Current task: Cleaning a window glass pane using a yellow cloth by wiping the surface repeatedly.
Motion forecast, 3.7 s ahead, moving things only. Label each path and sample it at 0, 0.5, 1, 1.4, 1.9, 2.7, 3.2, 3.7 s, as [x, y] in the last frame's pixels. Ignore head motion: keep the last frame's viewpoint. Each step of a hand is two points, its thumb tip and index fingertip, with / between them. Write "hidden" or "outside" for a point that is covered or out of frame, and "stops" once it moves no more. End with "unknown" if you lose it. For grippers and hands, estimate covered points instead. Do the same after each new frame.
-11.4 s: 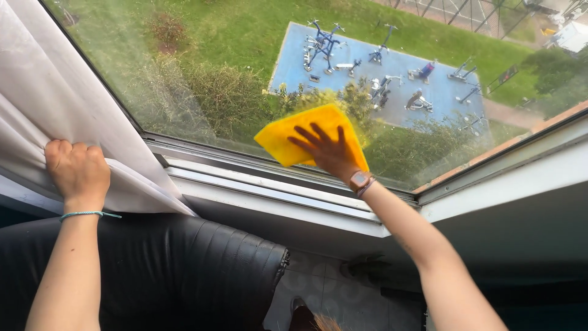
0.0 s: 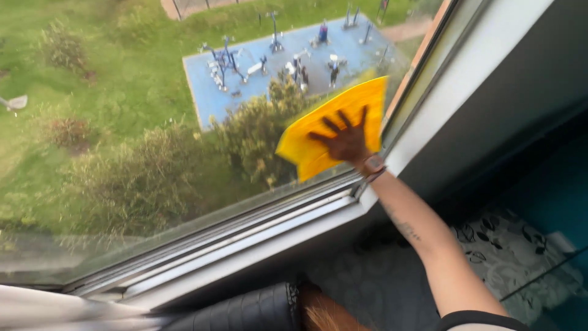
yellow cloth: [338, 129] [339, 165] [229, 209] [106, 267] [92, 268] outside [48, 268] [60, 253]
right hand: [327, 137]/[301, 133] [330, 167]/[310, 173] [224, 214]/[203, 222] [108, 269]/[67, 286] [96, 275]/[58, 294] outside [55, 270]/[2, 289] [61, 259]/[18, 278]

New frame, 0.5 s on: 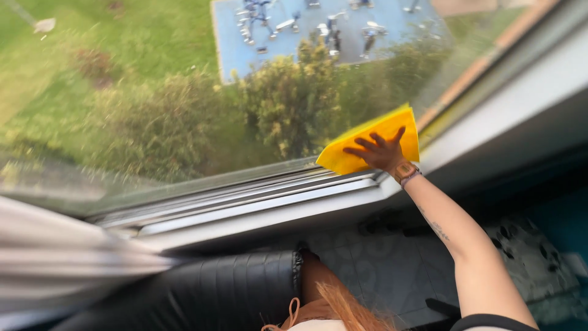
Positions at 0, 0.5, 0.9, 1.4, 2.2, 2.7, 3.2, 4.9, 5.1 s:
yellow cloth: [372, 143] [252, 169] [128, 205] [115, 203] outside [75, 196] [86, 184] [178, 122] outside
right hand: [361, 144]/[340, 147] [246, 174]/[225, 179] [130, 207]/[92, 216] [118, 210]/[83, 221] outside [81, 199]/[33, 208] [88, 190]/[48, 200] [207, 101]/[155, 88] [28, 101]/outside

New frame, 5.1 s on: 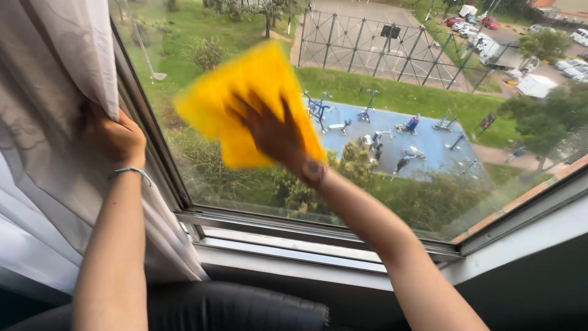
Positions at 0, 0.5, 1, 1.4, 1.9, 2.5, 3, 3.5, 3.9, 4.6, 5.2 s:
yellow cloth: [250, 109] [280, 127] [274, 112] [313, 114] [204, 23] [188, 128] [289, 19] [221, 0] [210, 138] [202, 61] [181, 25]
white patterned curtain: [73, 124] [93, 126] [73, 116] [67, 124] [65, 135] [67, 134] [70, 137] [66, 132] [9, 132] [4, 116] outside
left hand: [110, 107]/[105, 105] [112, 105]/[108, 105] [116, 109]/[114, 112] [106, 103]/[102, 103] [102, 105]/[97, 105] [105, 105]/[102, 108] [108, 111]/[87, 97] [104, 111]/[85, 96] [49, 75]/[65, 78] [179, 67]/[107, 24] [215, 38]/outside
right hand: [259, 115]/[232, 102] [302, 126]/[271, 117] [273, 126]/[257, 102] [284, 85]/[282, 58] [192, 23]/outside [183, 133]/[160, 124] outside outside [205, 145]/[180, 145] [36, 11]/outside outside

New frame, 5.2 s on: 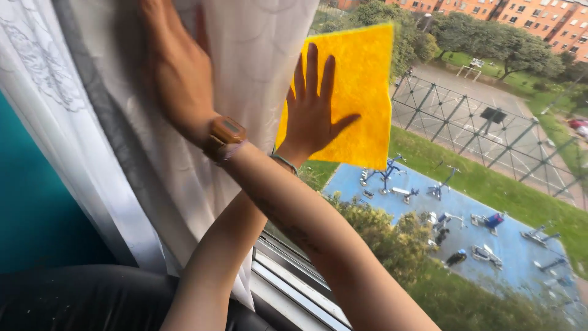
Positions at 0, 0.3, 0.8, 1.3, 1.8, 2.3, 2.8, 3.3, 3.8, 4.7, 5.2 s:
yellow cloth: [340, 97] [311, 68] [358, 108] [364, 138] [408, 166] [383, 126] [316, 131] [321, 93] [308, 74] [319, 127] [353, 64]
white patterned curtain: [188, 115] [199, 112] [198, 105] [203, 112] [200, 113] [206, 120] [200, 118] [201, 125] [201, 118] [215, 122] [281, 171]
left hand: [360, 110]/[331, 58] [321, 63]/[311, 27] [358, 111]/[383, 94] [369, 139]/[397, 128] [410, 164]/[444, 157] [388, 131]/[411, 104] [321, 132]/[329, 107] [317, 98]/[327, 72] [304, 87]/[312, 54] [328, 131]/[342, 105] [371, 71]/[358, 6]
right hand: [160, 59]/outside [191, 81]/[171, 4] [179, 70]/[165, 6] [184, 72]/[167, 5] [199, 95]/[169, 17] [217, 108]/[181, 30] [209, 97]/[173, 18] [212, 104]/[182, 29] [222, 115]/[193, 30] [254, 148]/[227, 69] [388, 317]/[377, 287]

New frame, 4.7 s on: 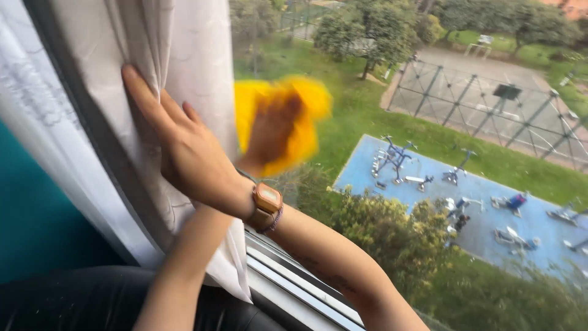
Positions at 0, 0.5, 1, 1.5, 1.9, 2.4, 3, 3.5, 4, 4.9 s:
yellow cloth: [280, 124] [289, 56] [336, 108] [405, 137] [476, 157] [499, 172] [487, 181] [450, 142] [428, 103] [435, 137]
white patterned curtain: [161, 129] [239, 173] stops
left hand: [292, 127]/[299, 99] [309, 61]/outside [346, 113]/[376, 112] [427, 145]/[460, 132] [498, 155]/[536, 134] [515, 172]/[554, 155] [502, 177]/[535, 158] [474, 146]/[502, 115] [456, 95]/[477, 59] [453, 134]/[472, 105]
right hand: [186, 152]/[130, 75] [350, 315]/[341, 285] unknown

